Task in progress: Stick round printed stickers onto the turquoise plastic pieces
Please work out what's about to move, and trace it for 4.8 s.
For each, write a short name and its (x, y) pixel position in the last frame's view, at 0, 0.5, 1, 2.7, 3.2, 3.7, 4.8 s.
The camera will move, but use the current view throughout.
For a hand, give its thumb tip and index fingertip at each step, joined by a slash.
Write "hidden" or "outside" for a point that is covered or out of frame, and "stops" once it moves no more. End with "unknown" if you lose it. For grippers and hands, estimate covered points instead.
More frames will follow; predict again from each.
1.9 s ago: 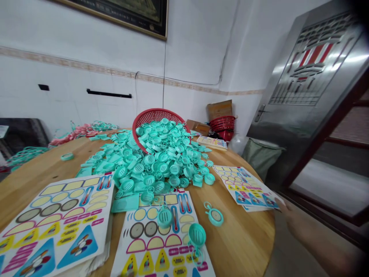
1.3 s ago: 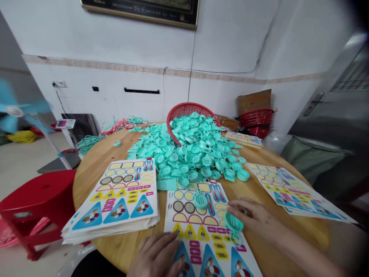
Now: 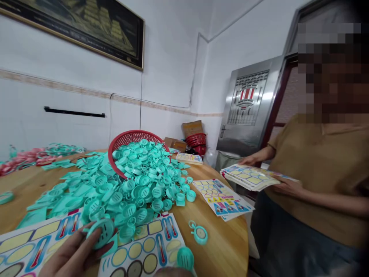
turquoise plastic stopwatch piece: (122, 237) (115, 213) (115, 223) hidden hidden (115, 235) (121, 230)
thin metal tweezers: hidden (159, 232) hidden hidden hidden (231, 180) (153, 239)

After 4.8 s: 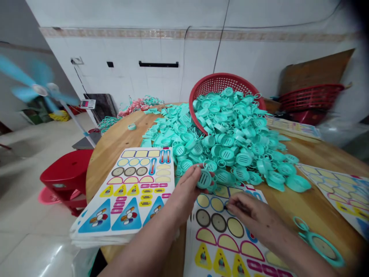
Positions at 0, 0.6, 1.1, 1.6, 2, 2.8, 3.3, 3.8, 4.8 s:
turquoise plastic stopwatch piece: (203, 179) (206, 184) (206, 188) (209, 194) (211, 196) (211, 198) (212, 198) (212, 197) (214, 191)
round clock-face sticker: (219, 222) (219, 222) (219, 222) (219, 222) (219, 222) (219, 222) (217, 225) (233, 217) (235, 203)
thin metal tweezers: (239, 206) hidden hidden hidden hidden hidden hidden hidden (261, 213)
left hand: (201, 167)/(207, 167) (203, 169)/(209, 170) (205, 175)/(208, 177) (212, 180)/(214, 180) (217, 183)/(216, 183) (218, 185)/(220, 187) (218, 185)/(220, 188) (217, 183)/(217, 185) (237, 201)/(222, 184)
right hand: (227, 204)/(229, 210) (227, 208)/(227, 214) (226, 210)/(227, 215) (226, 210)/(224, 212) (228, 214)/(226, 218) (226, 214)/(228, 220) (223, 216)/(229, 219) (239, 212)/(249, 221) (242, 207)/(241, 210)

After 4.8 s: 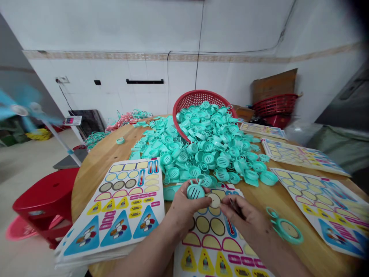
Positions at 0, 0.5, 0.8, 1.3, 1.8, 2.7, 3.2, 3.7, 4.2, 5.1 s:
turquoise plastic stopwatch piece: (195, 192) (198, 194) (199, 195) (200, 196) (198, 194) (202, 196) (201, 194) (200, 193) (200, 190) (202, 188)
round clock-face sticker: (214, 201) (218, 201) (221, 199) (222, 199) (220, 198) (224, 197) (231, 189) (213, 185) stops
thin metal tweezers: (235, 207) (239, 207) (241, 204) (242, 203) (244, 204) (245, 203) (247, 192) (231, 183) (233, 186) (232, 187)
left hand: (213, 198)/(202, 185) (217, 202)/(205, 188) (218, 203)/(207, 188) (218, 206)/(206, 187) (217, 203)/(205, 187) (216, 205)/(209, 189) (211, 200)/(205, 187) (196, 182)/(204, 180) (193, 180)/(201, 175) (196, 182)/(203, 175)
right hand: (220, 204)/(221, 207) (224, 202)/(225, 211) (228, 199)/(227, 204) (228, 198)/(226, 201) (231, 197)/(226, 195) (231, 196)/(229, 202) (235, 189)/(236, 195) (219, 184)/(219, 190) (222, 185)/(223, 192) (221, 185)/(220, 192)

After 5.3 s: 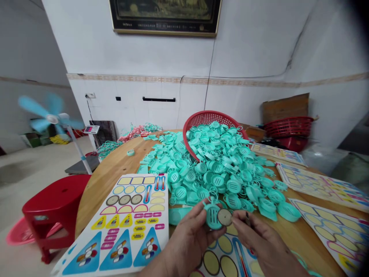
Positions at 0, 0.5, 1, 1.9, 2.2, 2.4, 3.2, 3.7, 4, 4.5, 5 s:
turquoise plastic stopwatch piece: (214, 217) (215, 216) (217, 216) (220, 220) (220, 221) (220, 221) (220, 220) (219, 221) (218, 222) (217, 223) (292, 248)
round clock-face sticker: (225, 217) (219, 217) (220, 215) (221, 219) (221, 221) (221, 221) (221, 220) (222, 222) (220, 223) (254, 235) (293, 249)
thin metal tweezers: (246, 220) (241, 222) (242, 222) (244, 225) (245, 227) (245, 227) (246, 230) (243, 232) (242, 228) (269, 251) outside
left hand: (206, 210)/(211, 200) (207, 211)/(210, 204) (210, 212)/(212, 202) (217, 221)/(218, 205) (218, 220)/(220, 203) (217, 220)/(219, 203) (219, 223)/(220, 203) (221, 226)/(220, 205) (220, 224)/(224, 208) (225, 226)/(224, 214) (215, 222)/(210, 209)
right hand: (232, 217)/(230, 221) (235, 217)/(228, 222) (230, 221)/(227, 219) (227, 221)/(230, 229) (226, 222)/(229, 230) (227, 221)/(229, 229) (229, 222)/(231, 233) (227, 223)/(231, 233) (226, 223)/(230, 224) (221, 223)/(219, 231) (298, 244)/(316, 269)

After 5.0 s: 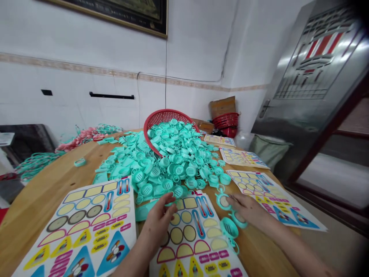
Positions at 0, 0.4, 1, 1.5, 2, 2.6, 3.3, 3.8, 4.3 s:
turquoise plastic stopwatch piece: (224, 202) (232, 216) stops
turquoise plastic stopwatch piece: (229, 227) (232, 236) (230, 232) (183, 216) (170, 209) (163, 208) stops
round clock-face sticker: (224, 202) (232, 215) stops
round clock-face sticker: hidden hidden hidden hidden (164, 239) (164, 239) (164, 239) (164, 239) (165, 247)
thin metal tweezers: (229, 218) (245, 226) (248, 238) (204, 202) hidden hidden hidden hidden hidden
left hand: (176, 203)/(173, 196) (177, 209)/(179, 207) (186, 216)/(190, 213) (185, 209)/(185, 208) (173, 198)/(175, 202) (167, 197)/(166, 206) stops
right hand: (226, 197)/(234, 208) (232, 223)/(233, 228) (239, 224)/(242, 231) (193, 201)/(192, 204) (199, 230)/(199, 236) (175, 224)/(172, 228) (173, 225)/(172, 229) (172, 228)/(170, 229) (171, 233)/(177, 233)

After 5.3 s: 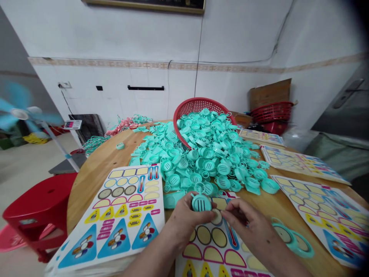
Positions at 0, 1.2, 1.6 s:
turquoise plastic stopwatch piece: (201, 204) (200, 201) (190, 196)
round clock-face sticker: (216, 217) (215, 207) (217, 207)
left hand: (219, 213)/(208, 201) (213, 202)/(206, 195) (202, 194)/(193, 188)

